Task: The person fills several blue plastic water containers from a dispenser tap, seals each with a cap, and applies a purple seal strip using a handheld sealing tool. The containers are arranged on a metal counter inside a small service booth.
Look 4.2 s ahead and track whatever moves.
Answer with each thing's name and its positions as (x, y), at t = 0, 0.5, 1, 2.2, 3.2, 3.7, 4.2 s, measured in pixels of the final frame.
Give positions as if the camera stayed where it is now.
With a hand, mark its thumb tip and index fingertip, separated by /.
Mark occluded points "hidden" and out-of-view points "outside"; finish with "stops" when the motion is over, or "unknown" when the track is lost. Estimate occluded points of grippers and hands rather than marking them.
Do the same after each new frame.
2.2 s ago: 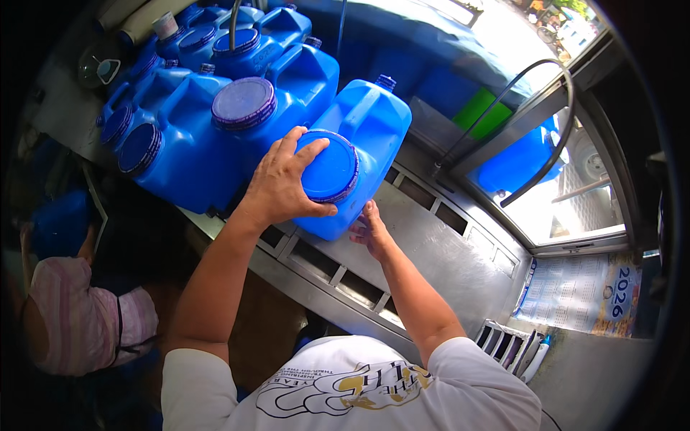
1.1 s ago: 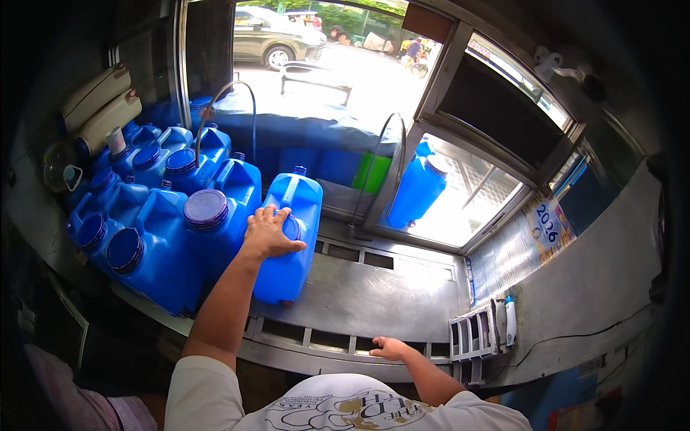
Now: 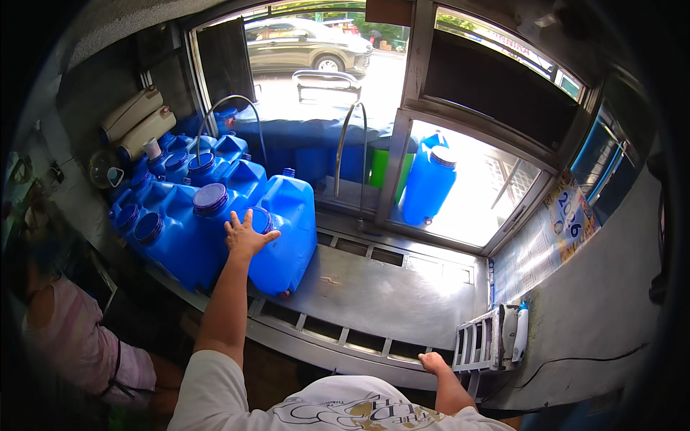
right hand: (416, 359)/(422, 361) (422, 390)/(429, 398) (429, 382)/(435, 384) (436, 369)/(438, 366) (430, 373)/(424, 376) (437, 369)/(437, 375) (466, 364)/(471, 351)

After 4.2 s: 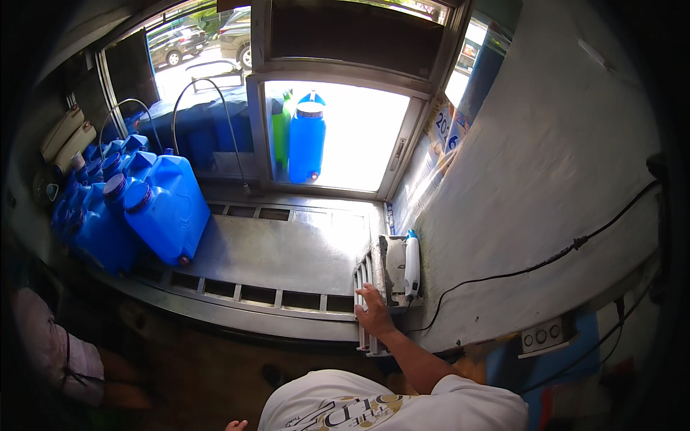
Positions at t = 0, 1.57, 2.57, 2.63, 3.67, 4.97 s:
left hand: (244, 419)/(241, 420) (213, 408)/(211, 410) (207, 409)/(203, 409) (208, 411)/(205, 412) (204, 405)/(200, 404) (210, 387)/(203, 384)
right hand: (358, 306)/(359, 291) (388, 334)/(393, 331) (390, 248)/(397, 243) (391, 259)/(396, 256) (387, 320)/(384, 319) (390, 343)/(398, 347)

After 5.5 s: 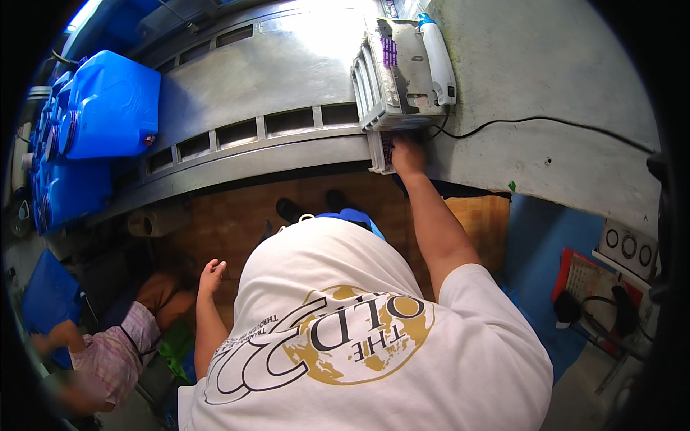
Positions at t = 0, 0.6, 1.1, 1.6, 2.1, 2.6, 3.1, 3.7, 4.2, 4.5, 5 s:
uncapped blue water container: (51, 293) (51, 293) (51, 293) (51, 293) (51, 293) (144, 130) (149, 117) (144, 119) (143, 113) (143, 108) (146, 108)
long purple seal strip: hidden hidden hidden hidden hidden hidden (401, 158) (379, 166) (378, 172) (396, 161) (391, 162)
left hand: (225, 263)/(218, 261) (223, 260)/(216, 258) (225, 255)/(219, 253) (226, 266)/(221, 265) (223, 258)/(215, 254) (105, 173)/(90, 162) (66, 157)/(63, 141) (101, 168)/(74, 172) (112, 141)/(76, 166) (112, 129)/(76, 156) (113, 134)/(77, 153)
right hand: (390, 148)/(395, 136) (407, 140)/(412, 130) (390, 74)/(407, 68) (398, 80)/(395, 75) (403, 167)/(400, 154) (392, 168)/(391, 162) (411, 160)/(414, 157) (392, 176)/(393, 173) (387, 184)/(384, 183) (405, 164)/(405, 164) (395, 171)/(395, 166)

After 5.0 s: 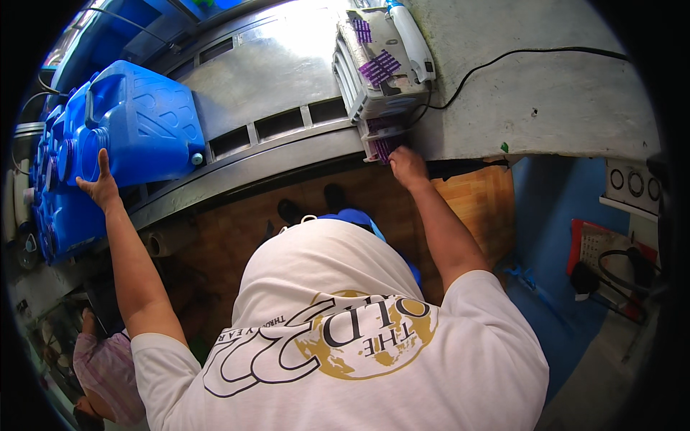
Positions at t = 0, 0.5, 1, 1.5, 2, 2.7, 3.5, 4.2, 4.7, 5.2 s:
uncapped blue water container: (140, 126) (134, 127) (139, 123) (135, 123) (135, 122) (130, 93) (131, 90) (136, 84) stops
long purple seal strip: (384, 151) (390, 147) (358, 104) (385, 1) (378, 35) stops
left hand: (110, 152)/(78, 174) (111, 150)/(77, 175) (112, 153)/(80, 175) (112, 156)/(82, 171) (115, 159)/(80, 172) (114, 123)/(88, 136) (115, 115)/(86, 129) (122, 112)/(88, 125) (96, 145)/(62, 161) (93, 147)/(63, 162)
right hand: (391, 160)/(390, 156) (410, 140)/(409, 134) (385, 75)/(383, 70) outside (375, 65)/(391, 59) (199, 65)/(209, 60) (186, 46)/(201, 34) (192, 49)/(199, 43) (188, 83)/(198, 76) (182, 119)/(191, 105)

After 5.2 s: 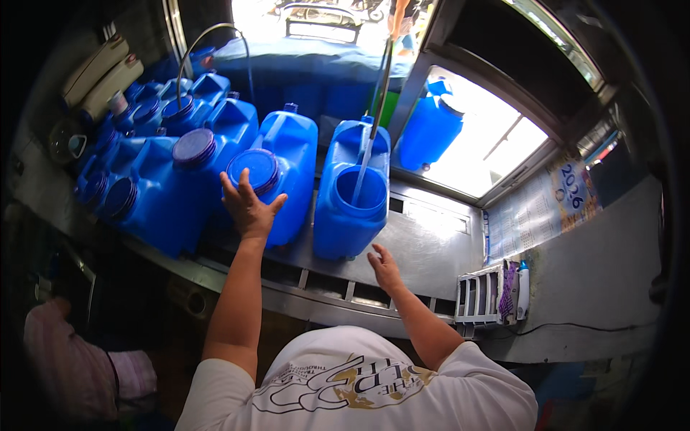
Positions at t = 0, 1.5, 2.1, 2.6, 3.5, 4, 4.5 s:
short wide purple seal sleeve: (509, 309) (509, 309) (509, 309) (509, 309) (509, 309) (491, 322) (426, 305)
left hand: (284, 196)/(246, 168) (343, 201)/(307, 154) (321, 335)/(300, 310) (332, 327)/(317, 307) (342, 331)/(331, 312) (402, 325)/(399, 304) (414, 308)/(415, 305)
right hand: (369, 256)/(373, 246) (474, 340)/(476, 335) (464, 336)/(471, 330) (466, 337)/(472, 332) (493, 325)/(499, 319) (488, 325)/(490, 323) (428, 310)/(434, 298)

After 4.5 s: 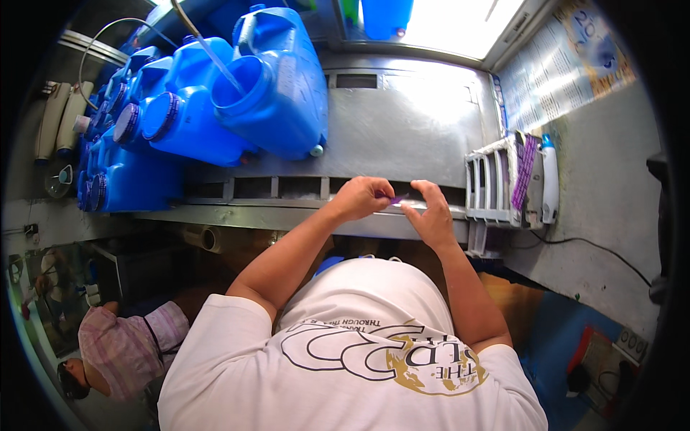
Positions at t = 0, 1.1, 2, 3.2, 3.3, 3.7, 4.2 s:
white and blue heat gun: (550, 179) (550, 179) (550, 179) (558, 188) (545, 181) (380, 177) (350, 167)
short wide purple seal sleeve: (396, 199) (326, 165) (319, 152) stops
left hand: (388, 203)/(390, 199) (321, 174)/(322, 179) (321, 164)/(319, 166) (308, 154)/(317, 161) stops
right hand: (407, 204)/(414, 188) (337, 165)/(338, 169) (317, 162)/(317, 161) (550, 207)/(548, 205) (537, 209)/(529, 194) (398, 190)/(385, 185) (363, 174)/(357, 172)

